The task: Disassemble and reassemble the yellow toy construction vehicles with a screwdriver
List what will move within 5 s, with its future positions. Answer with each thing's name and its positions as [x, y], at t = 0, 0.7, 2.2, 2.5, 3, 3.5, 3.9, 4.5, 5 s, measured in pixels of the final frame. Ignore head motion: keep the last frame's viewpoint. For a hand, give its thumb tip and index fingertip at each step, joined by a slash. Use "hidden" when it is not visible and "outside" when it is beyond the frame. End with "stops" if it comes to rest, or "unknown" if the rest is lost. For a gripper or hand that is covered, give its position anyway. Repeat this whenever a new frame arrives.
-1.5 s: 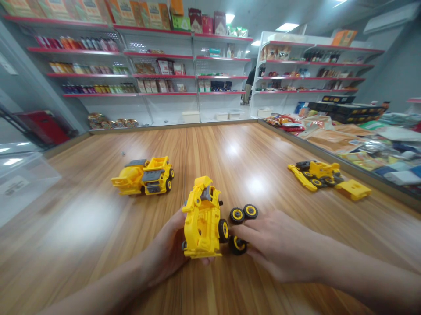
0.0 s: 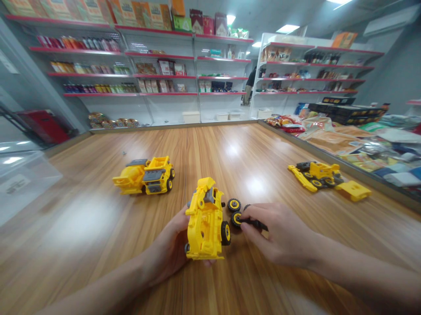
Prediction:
black screwdriver: [257, 224] [252, 240] [252, 238] [253, 240] [251, 236] [264, 229] [264, 221] [259, 227] [248, 216]
yellow toy excavator arm: [200, 226] [209, 236] [209, 232] [209, 232] [209, 232] [207, 226] [206, 226] [182, 221] [185, 225]
yellow toy cab with gray roof: [212, 198] [218, 207] [217, 203] [217, 203] [217, 202] [215, 198] [215, 198] [206, 194] [203, 191]
black toy chassis: hidden hidden hidden hidden hidden hidden hidden [211, 220] [211, 211]
black and yellow toy wheel: [226, 233] [232, 239] [231, 235] [231, 237] [232, 237] [256, 230] [257, 226] hidden hidden
left hand: [197, 215]/[214, 213] [204, 234]/[215, 201] [202, 227]/[213, 203] [204, 227]/[213, 202] [202, 228]/[213, 203] [200, 219]/[212, 203] [199, 221]/[215, 207] [170, 197]/[216, 208] [193, 206]/[218, 210]
right hand: [246, 228]/[248, 231] [243, 245]/[246, 252] [246, 239]/[242, 241] [242, 239]/[247, 250] [242, 254]/[231, 225] [265, 238]/[260, 231] [264, 227]/[262, 223] [247, 229]/[243, 231] [248, 224]/[236, 206]

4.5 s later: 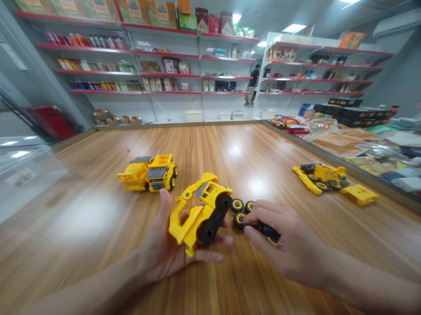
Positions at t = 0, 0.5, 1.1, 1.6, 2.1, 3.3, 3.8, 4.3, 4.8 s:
black screwdriver: [263, 228] [251, 216] [247, 224] [247, 226] [245, 229] [241, 227] [243, 235] [245, 229] [247, 228]
yellow toy excavator arm: [185, 219] [188, 223] [191, 230] [191, 231] [192, 232] [188, 223] [193, 226] [195, 223] [197, 224]
yellow toy cab with gray roof: [210, 192] [207, 190] [215, 195] [217, 197] [217, 197] [207, 188] [211, 192] [210, 196] [213, 198]
black toy chassis: [214, 219] [214, 210] [217, 218] [218, 221] [219, 222] [213, 208] [219, 216] [222, 218] [225, 220]
left hand: [174, 195]/[219, 207] [196, 204]/[221, 210] [202, 209]/[227, 222] [203, 209]/[226, 228] [203, 209]/[228, 229] [195, 205]/[217, 210] [200, 210]/[220, 223] [205, 219]/[219, 212] [208, 222]/[223, 214]
right hand: [251, 229]/[247, 231] [251, 224]/[240, 206] [239, 233]/[234, 215] [242, 233]/[234, 219] [243, 234]/[231, 220] [243, 241]/[232, 233] [245, 248]/[233, 242] [243, 225]/[245, 245] [243, 230]/[240, 240]

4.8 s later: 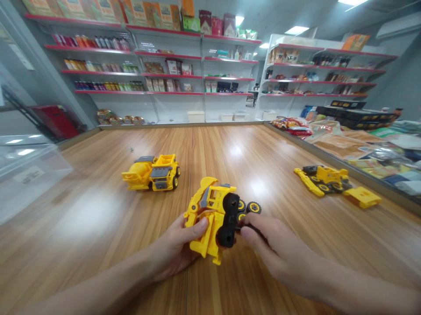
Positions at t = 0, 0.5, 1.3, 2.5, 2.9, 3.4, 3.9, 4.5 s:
black screwdriver: [250, 228] [252, 224] [255, 227] hidden hidden hidden [252, 232] [266, 210]
yellow toy excavator arm: [201, 223] [201, 222] [201, 223] [200, 222] [201, 225] [203, 227] [200, 221] [198, 213]
yellow toy cab with gray roof: [216, 198] [217, 196] [217, 198] [217, 196] [220, 201] [223, 202] [216, 194] [210, 187]
black toy chassis: [228, 220] [230, 218] [230, 220] [229, 218] [232, 222] [233, 224] [228, 216] [221, 206]
left hand: [211, 222]/[226, 214] [209, 220]/[223, 210] [210, 223]/[224, 209] [211, 219]/[226, 210] [213, 224]/[226, 211] [214, 225]/[227, 212] [208, 216]/[223, 211] [202, 206]/[218, 210]
right hand: [245, 230]/[243, 241] [245, 229]/[245, 219] [249, 228]/[243, 216] [247, 227]/[246, 241] [243, 233]/[241, 245] [243, 231]/[241, 243] [246, 236]/[243, 236] [256, 212]/[253, 215]

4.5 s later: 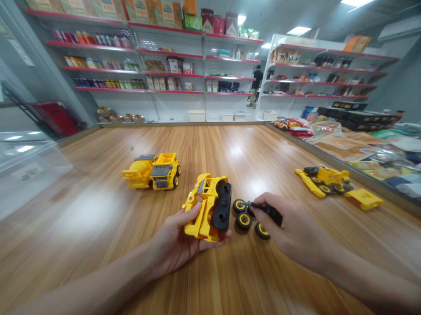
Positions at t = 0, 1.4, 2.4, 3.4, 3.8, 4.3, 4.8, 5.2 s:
black screwdriver: [266, 210] [271, 213] [265, 215] [265, 213] [263, 216] [259, 237] [260, 214] [254, 229]
yellow toy excavator arm: [198, 213] [198, 215] [199, 217] [195, 195] [195, 196] [190, 197] stops
yellow toy cab with gray roof: [210, 186] [211, 188] [216, 190] [238, 190] [236, 194] [223, 218] [210, 210] [213, 215]
black toy chassis: [222, 206] [223, 208] [226, 211] [245, 214] [244, 218] [236, 240] [225, 228] [226, 238]
left hand: [202, 206]/[219, 210] [203, 208]/[219, 210] [206, 214]/[223, 212] [206, 206]/[200, 189] [199, 201]/[189, 187] [212, 250]/[222, 208] [212, 224]/[212, 203] [214, 232]/[217, 208]
right hand: [257, 212]/[254, 216] [261, 225]/[254, 211] [249, 219]/[244, 212] [247, 213]/[240, 213] [244, 216]/[240, 219] [239, 242]/[239, 241] [257, 219]/[248, 207] [255, 238]/[246, 222]

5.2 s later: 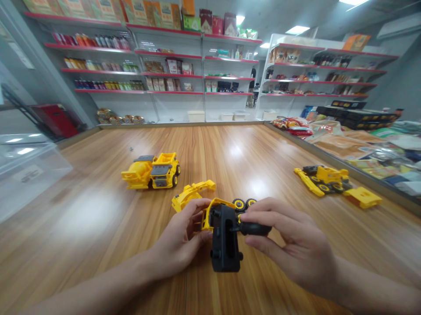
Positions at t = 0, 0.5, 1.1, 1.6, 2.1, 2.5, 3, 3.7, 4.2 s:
black screwdriver: [252, 228] [253, 217] [247, 219] [248, 221] [254, 234] hidden hidden [255, 242] [256, 241]
yellow toy cab with gray roof: [212, 215] [212, 219] [216, 238] [218, 248] [216, 253] [216, 258] [212, 260] [210, 260] [208, 257]
black toy chassis: [226, 238] [230, 239] [231, 216] [232, 226] [234, 233] [235, 240] [234, 243] [233, 242] [231, 240]
left hand: [213, 231]/[216, 208] [215, 235]/[219, 209] [208, 209]/[227, 219] [223, 264]/[234, 227] [219, 286]/[233, 241] [219, 285]/[233, 247] [217, 295]/[237, 229] [214, 296]/[234, 238] [210, 285]/[231, 230]
right hand: [254, 237]/[245, 221] [249, 222]/[239, 208] [249, 224]/[241, 225] [251, 230]/[243, 231] [246, 235]/[239, 240] [247, 238]/[243, 250] [244, 247]/[236, 255] [245, 246]/[242, 250] [246, 246]/[245, 245]

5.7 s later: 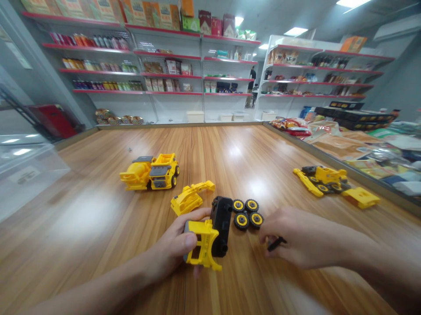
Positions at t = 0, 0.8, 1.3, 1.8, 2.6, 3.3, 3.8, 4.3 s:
black screwdriver: [276, 244] [271, 221] [273, 221] [273, 185] [268, 185] [246, 233] [253, 220] [257, 225]
yellow toy cab with gray roof: [201, 244] [211, 253] [210, 239] [211, 236] [216, 229] [218, 229] [220, 224] [216, 224]
black toy chassis: [221, 225] [232, 238] [239, 232] [253, 185] [244, 191] stops
left hand: [197, 237]/[225, 216] [217, 266]/[229, 233] [209, 227]/[221, 220] [209, 226]/[221, 217] [209, 217]/[222, 206] [205, 210]/[207, 218] [214, 226]/[221, 214] [214, 225]/[217, 225]
right hand: [278, 246]/[276, 256] [248, 227]/[241, 203] [251, 229]/[247, 213] [259, 187]/[260, 180] [259, 182]/[254, 185] [231, 262]/[229, 231] [240, 218]/[240, 228] [245, 221]/[248, 237]

